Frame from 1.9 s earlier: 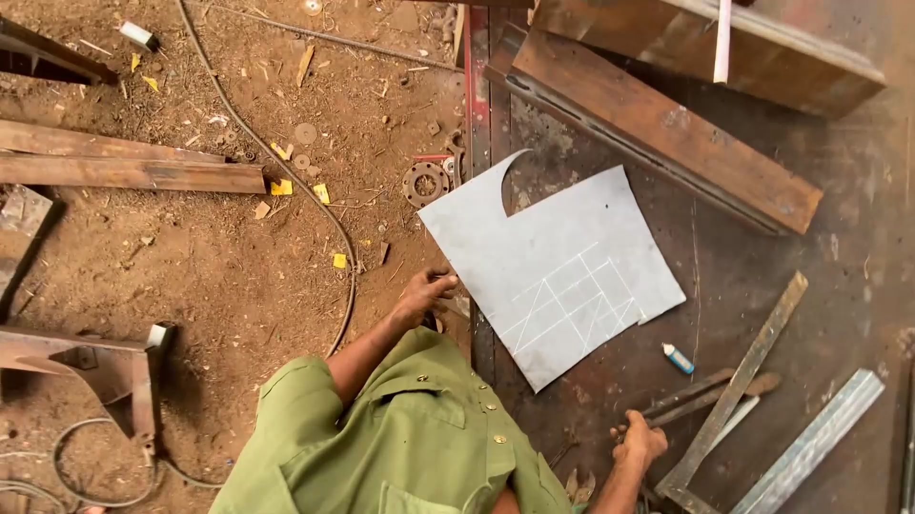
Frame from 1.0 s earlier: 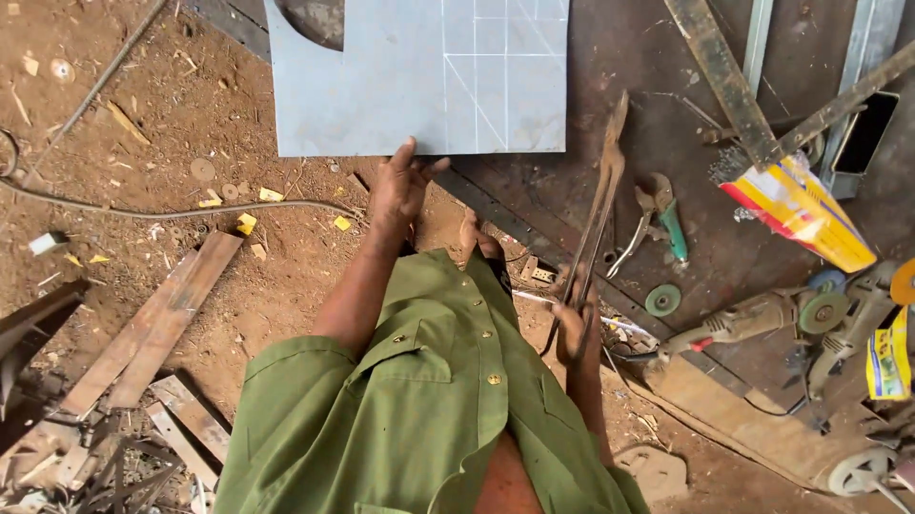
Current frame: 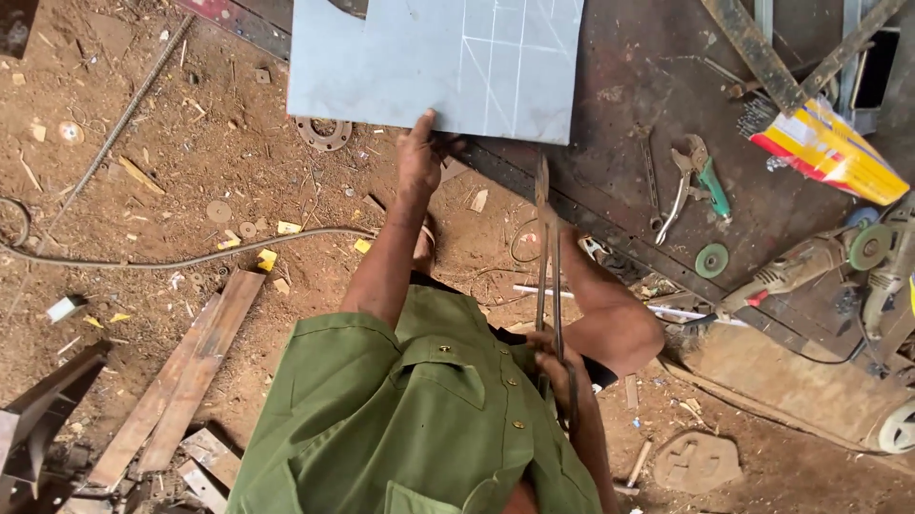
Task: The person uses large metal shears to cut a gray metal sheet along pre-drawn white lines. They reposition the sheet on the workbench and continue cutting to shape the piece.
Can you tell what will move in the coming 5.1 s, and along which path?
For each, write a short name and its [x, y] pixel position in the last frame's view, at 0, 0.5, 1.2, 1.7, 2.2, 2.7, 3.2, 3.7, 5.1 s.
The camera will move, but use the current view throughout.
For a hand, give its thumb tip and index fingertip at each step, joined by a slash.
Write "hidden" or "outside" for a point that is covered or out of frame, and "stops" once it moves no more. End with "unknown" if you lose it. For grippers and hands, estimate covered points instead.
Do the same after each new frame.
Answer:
gray metal sheet with white lines: [440, 40] [428, 52] [430, 50] [424, 38] [425, 49] [446, 90] [441, 86] [453, 103] [454, 109]
large long-handled metal shears: [549, 286] [511, 257] [498, 254] [506, 243] [503, 245] [506, 243] [504, 236] stops
right hand: [537, 357]/[528, 335] [534, 340]/[522, 324] [524, 328]/[523, 307] [530, 323]/[513, 303] [519, 318]/[502, 300] [523, 321]/[509, 299] [525, 319]/[508, 298] [527, 318]/[511, 297] [514, 321]/[512, 304]

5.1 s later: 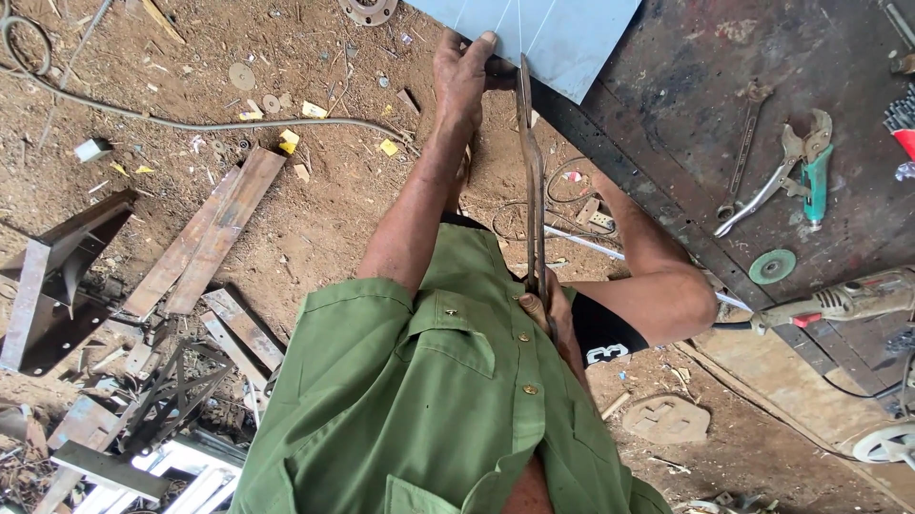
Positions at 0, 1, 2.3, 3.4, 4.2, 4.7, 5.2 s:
gray metal sheet with white lines: [518, 14] [503, 8] [471, 20] [456, 12] [452, 7] outside outside
large long-handled metal shears: [535, 193] [535, 191] [534, 197] [530, 187] [525, 181] stops
left hand: [487, 35]/[481, 32] [480, 48]/[472, 46] [486, 68]/[492, 79] [487, 78]/[496, 88] [487, 82]/[489, 87] [485, 96]/[483, 94] [483, 99]/[485, 105]
right hand: [524, 294]/[529, 269] [537, 303]/[547, 246] [544, 306]/[550, 249] [527, 295]/[544, 245] [517, 282]/[523, 266] [524, 277]/[534, 229] [522, 271]/[536, 223]

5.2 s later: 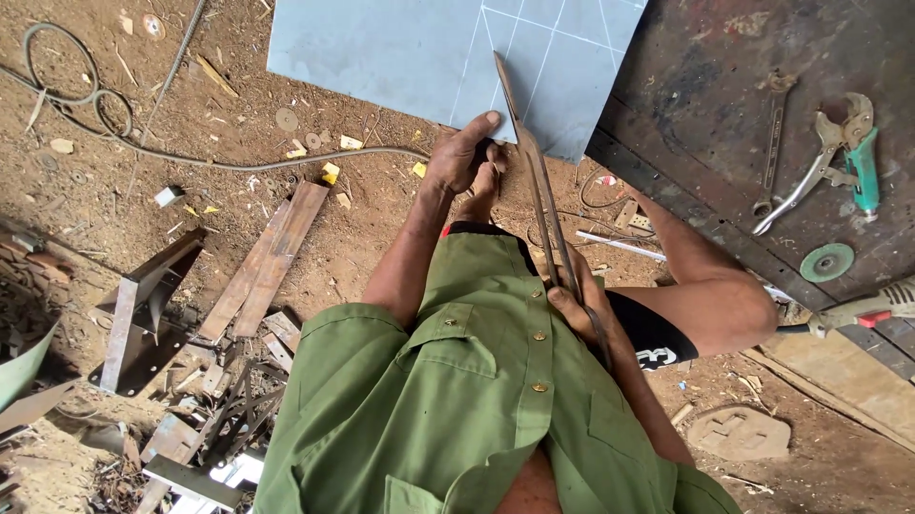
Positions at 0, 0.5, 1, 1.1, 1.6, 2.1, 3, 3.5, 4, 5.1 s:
gray metal sheet with white lines: [460, 36] [466, 37] [468, 42] [470, 40] [468, 42] [473, 50] [481, 47] [483, 39] [455, 10] outside
large long-handled metal shears: [540, 193] [543, 193] [546, 190] [541, 189] [543, 190] [542, 188] [540, 187] [547, 182] [569, 260] [588, 215]
left hand: [494, 123]/[498, 128] [494, 133]/[499, 141] [500, 138]/[502, 149] [497, 134]/[501, 146] [501, 136]/[505, 152] [504, 143]/[505, 154] [509, 140]/[514, 148] [483, 144]/[496, 100] [468, 99]/[478, 74] [543, 115]/[550, 113]
right hand: [544, 285]/[558, 235] [552, 282]/[561, 235] [562, 285]/[563, 231] [547, 282]/[554, 234] [546, 273]/[562, 226] [545, 268]/[553, 229] [543, 264]/[550, 239] [553, 259]/[556, 228] [594, 343]/[569, 309] [576, 292]/[576, 263]

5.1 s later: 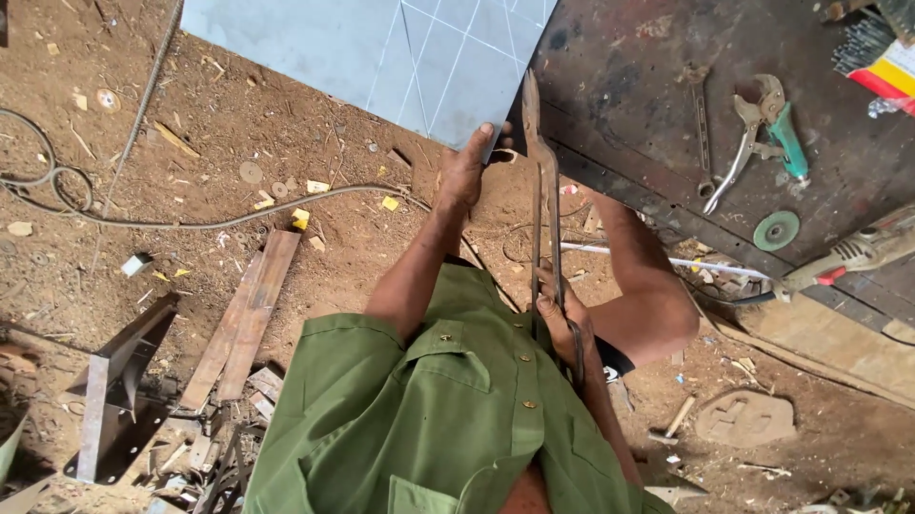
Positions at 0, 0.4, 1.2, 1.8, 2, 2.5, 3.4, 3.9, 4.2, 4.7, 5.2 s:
gray metal sheet with white lines: [379, 29] [398, 53] [411, 72] [412, 77] [413, 76] [407, 69] [404, 74] [407, 70] [403, 73] [402, 74] [392, 62]
large long-handled metal shears: [546, 217] [531, 222] [530, 219] [530, 215] [531, 217] [529, 220] [529, 223] [528, 220] [526, 216] [529, 220] [521, 218]
left hand: [488, 130]/[494, 128] [472, 142]/[478, 140] [474, 144]/[477, 133] [469, 141]/[478, 151] [454, 135]/[485, 141] [468, 147]/[471, 142] [474, 148]/[476, 142] [472, 141]/[479, 142] [470, 147]/[473, 149] stops
right hand: [547, 292]/[544, 265] [531, 304]/[531, 275] [529, 302]/[528, 276] [534, 312]/[531, 279] [534, 312]/[530, 280] [525, 303]/[530, 273] [534, 308]/[532, 278] [528, 315]/[528, 278] [546, 311]/[520, 287] [528, 318]/[536, 278] [516, 311]/[530, 275]

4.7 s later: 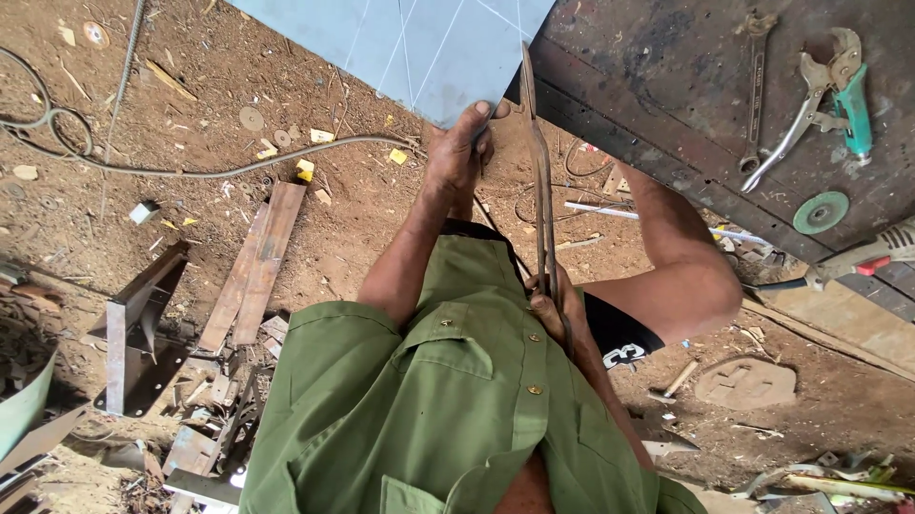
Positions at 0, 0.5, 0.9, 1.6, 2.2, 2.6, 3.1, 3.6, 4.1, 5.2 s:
gray metal sheet with white lines: [403, 26] [392, 10] [379, 2] [375, 3] outside outside outside [427, 17] [410, 11] [374, 4]
large long-handled metal shears: [543, 193] [535, 190] [535, 193] [532, 185] [546, 175] [554, 177] [554, 172] [558, 169] [545, 178] [537, 181]
left hand: [484, 113]/[481, 117] [482, 116]/[485, 118] [481, 117]/[488, 123] [481, 121]/[483, 123] [491, 252]/[499, 237] [487, 200]/[490, 182] [521, 166]/[537, 131] [484, 153]/[486, 135] [485, 111]/[490, 120] [478, 122]/[479, 127]
right hand: [535, 299]/[547, 255] [524, 290]/[540, 251] [525, 297]/[536, 246] [521, 283]/[532, 250] [531, 267]/[537, 244] [536, 262]/[542, 242] [534, 266]/[540, 244] [531, 270]/[538, 245] [532, 276]/[536, 247] [543, 276]/[550, 231]

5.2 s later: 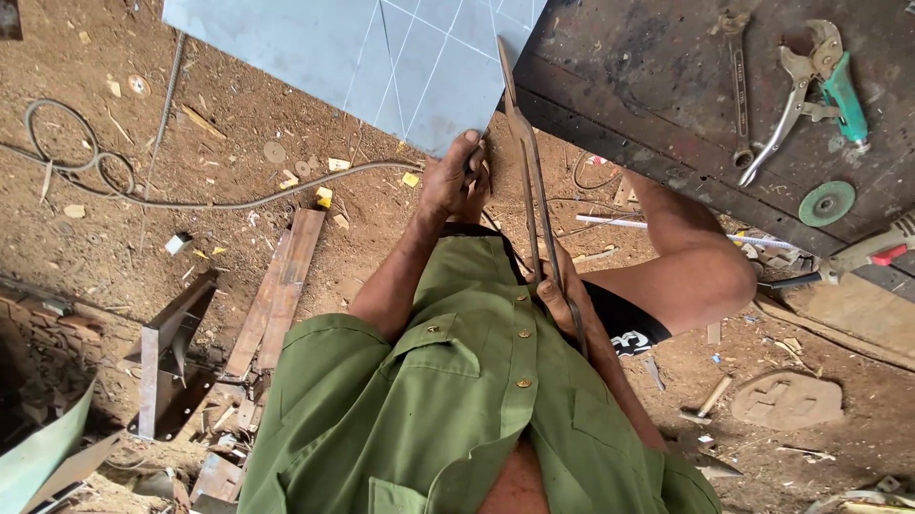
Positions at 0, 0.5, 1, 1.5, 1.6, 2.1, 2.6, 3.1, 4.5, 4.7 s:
gray metal sheet with white lines: [369, 31] [377, 23] [374, 27] [369, 34] [370, 34] [380, 41] [381, 49] [391, 56] stops
left hand: [473, 134]/[474, 139] [475, 142]/[482, 148] [473, 145]/[482, 150] [470, 152]/[481, 155] [472, 153]/[482, 155] [474, 160]/[484, 163] [479, 166]/[489, 169] [481, 173]/[490, 176] [484, 178]/[495, 183] [481, 181]/[493, 187]
right hand: [542, 277]/[549, 234] [555, 256]/[532, 259] [517, 278]/[532, 245] [519, 276]/[530, 240] [515, 273]/[529, 239] [546, 259]/[532, 236] [526, 278]/[539, 230] [523, 277]/[535, 238] [525, 257]/[532, 223] [518, 260]/[529, 226]

